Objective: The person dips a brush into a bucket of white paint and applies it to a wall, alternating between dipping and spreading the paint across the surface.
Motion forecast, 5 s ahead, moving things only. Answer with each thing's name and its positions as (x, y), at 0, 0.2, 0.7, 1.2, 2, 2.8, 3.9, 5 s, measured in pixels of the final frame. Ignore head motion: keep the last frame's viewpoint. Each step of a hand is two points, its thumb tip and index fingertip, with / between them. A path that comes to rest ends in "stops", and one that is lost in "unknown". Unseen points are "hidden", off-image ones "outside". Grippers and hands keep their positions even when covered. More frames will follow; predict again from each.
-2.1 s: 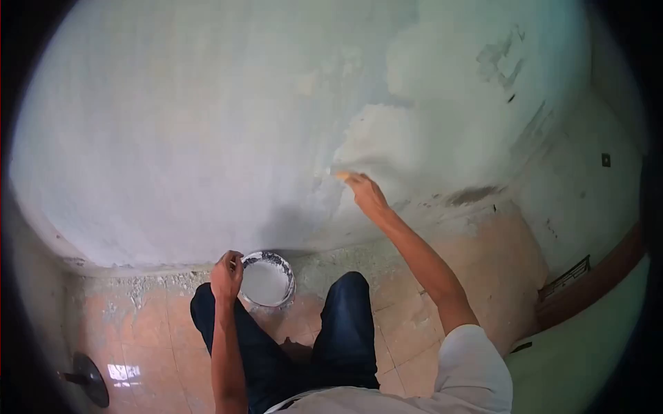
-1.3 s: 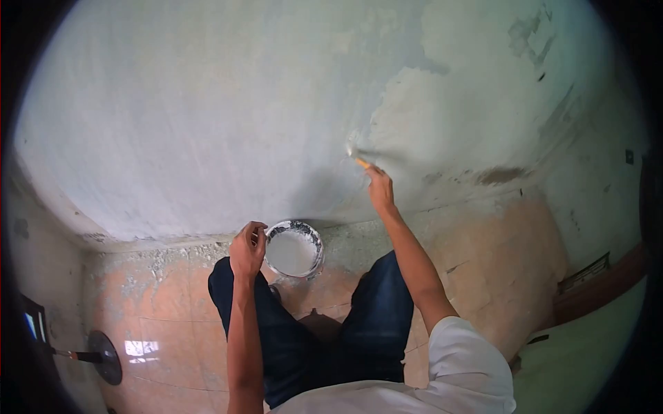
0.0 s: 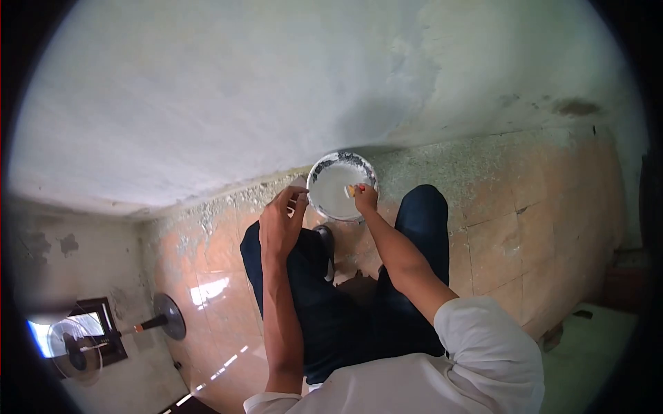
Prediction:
paintbrush with yellow and red handle: (352, 190) (349, 191) (344, 194) (354, 187) (361, 206) (357, 201) (359, 207) (359, 209)
left hand: (304, 196)/(303, 193) (289, 187)/(292, 184) (249, 177)/(259, 177) (266, 172)/(276, 172) (326, 188)/(326, 184) stops
right hand: (354, 185)/(357, 186) (350, 185)/(353, 189) (341, 190)/(346, 194) (363, 178)/(365, 184) (367, 213)/(373, 216) (366, 211)/(368, 213) (364, 217)/(369, 220) (370, 223)/(373, 221)

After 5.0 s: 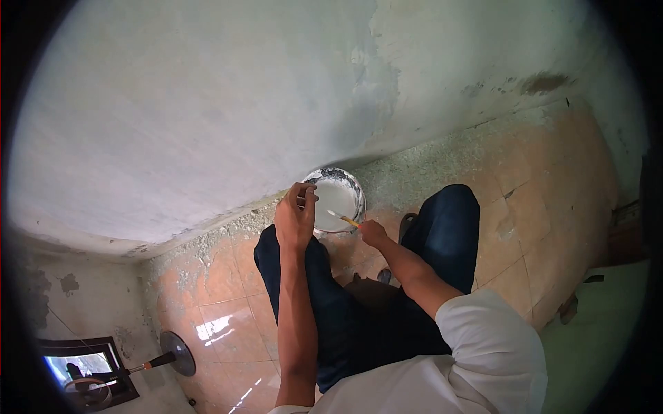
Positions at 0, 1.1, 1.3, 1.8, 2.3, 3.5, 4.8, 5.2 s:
paintbrush with yellow and red handle: (349, 220) (383, 171) (406, 156) (398, 90) (389, 113) (400, 88) (400, 98) (389, 108)
left hand: (310, 189)/(312, 188) (288, 190)/(291, 189) (297, 183)/(298, 183) (335, 167)/(334, 168) (333, 164)/(333, 165) (340, 165)/(339, 165) (332, 163)/(330, 164) (332, 162)/(331, 163)
right hand: (362, 232)/(364, 230) (386, 183)/(389, 174) (409, 168)/(413, 157) (401, 114)/(402, 93) (392, 125)/(392, 112) (403, 105)/(403, 91) (408, 101)/(406, 96) (392, 118)/(391, 109)

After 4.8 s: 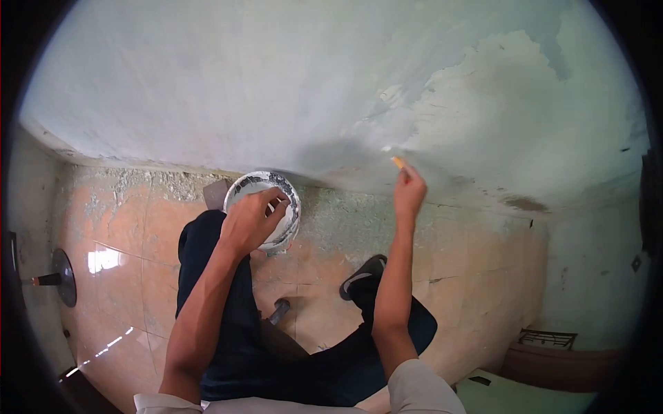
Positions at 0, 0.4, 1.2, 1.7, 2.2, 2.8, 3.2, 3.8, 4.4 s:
paintbrush with yellow and red handle: (398, 161) (379, 164) (367, 163) (355, 182) (336, 186) (366, 184) (409, 180) (338, 232) (377, 235)
left hand: (286, 205)/(283, 201) (287, 204)/(285, 201) (276, 204)/(278, 200) (266, 195)/(267, 191) (266, 197)/(268, 194) (268, 188)/(269, 187) (267, 186)/(269, 185) (255, 197)/(254, 195) (226, 242)/(225, 233)
right hand: (405, 171)/(406, 163) (376, 177)/(381, 165) (361, 176)/(369, 166) (350, 193)/(351, 187) (345, 187)/(349, 178) (362, 189)/(369, 183) (398, 189)/(410, 180) (340, 235)/(346, 228) (394, 227)/(388, 231)

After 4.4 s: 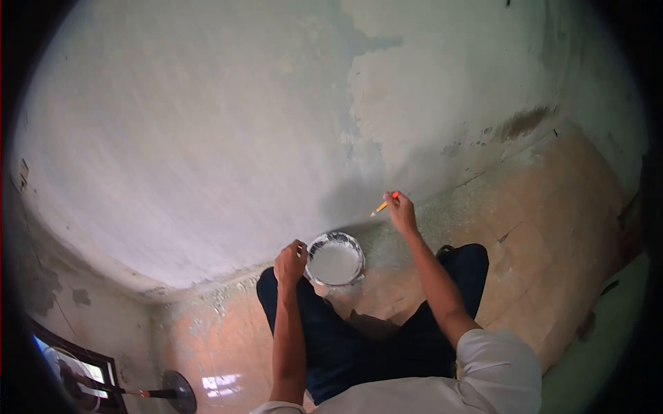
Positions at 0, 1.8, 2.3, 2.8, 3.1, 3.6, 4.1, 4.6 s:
paintbrush with yellow and red handle: (383, 205) hidden (385, 247) (376, 248) (380, 247) (370, 236) (383, 244) (380, 246)

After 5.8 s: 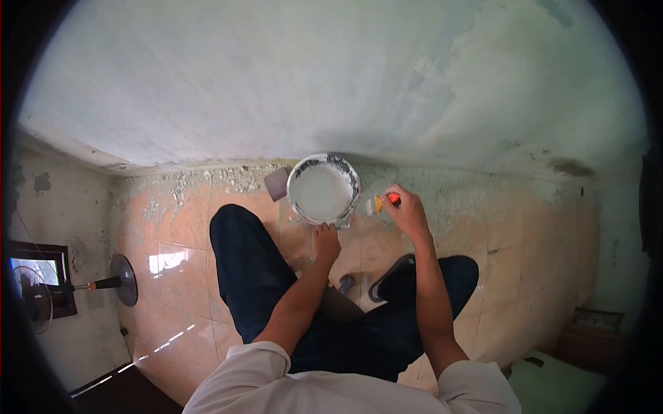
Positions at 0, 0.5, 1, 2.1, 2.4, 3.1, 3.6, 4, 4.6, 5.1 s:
paintbrush with yellow and red handle: (380, 203) (383, 203) (400, 193) hidden hidden hidden hidden hidden (626, 123) (610, 102)
left hand: (334, 238)/(332, 230) (336, 233)/(332, 225) (338, 215)/(330, 210) unknown
right hand: (384, 197)/(389, 195) (385, 198)/(390, 196) (404, 189)/(409, 188) unknown

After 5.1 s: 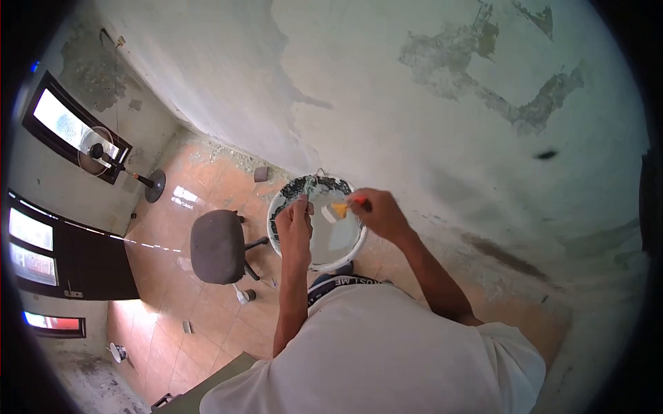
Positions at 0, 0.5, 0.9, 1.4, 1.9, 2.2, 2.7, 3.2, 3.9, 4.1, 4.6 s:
paintbrush with yellow and red handle: (341, 209) (338, 221) (328, 213) (349, 232) (354, 230) (349, 229) (349, 230) (345, 227) (350, 230) stops
bucket of white paint: (317, 223) (310, 222) (306, 223) (304, 222) (316, 211) (315, 207) (313, 207) (308, 206) (309, 205) (306, 205) (299, 206)
left hand: (301, 196)/(311, 214) (294, 191)/(306, 212) (283, 189)/(296, 211) (285, 184)/(295, 209) (296, 183)/(303, 203) (298, 178)/(302, 200) (295, 179)/(301, 198) (293, 175)/(297, 194) (296, 177)/(300, 199) unknown
right hand: (350, 204)/(350, 201) (350, 212)/(349, 214) (326, 217)/(332, 216) (367, 237)/(366, 230) (367, 239)/(366, 231) (362, 235)/(360, 227) (361, 234)/(359, 228) (361, 234)/(359, 229) (369, 233)/(364, 229) (378, 235)/(369, 234) (380, 238)/(369, 234)

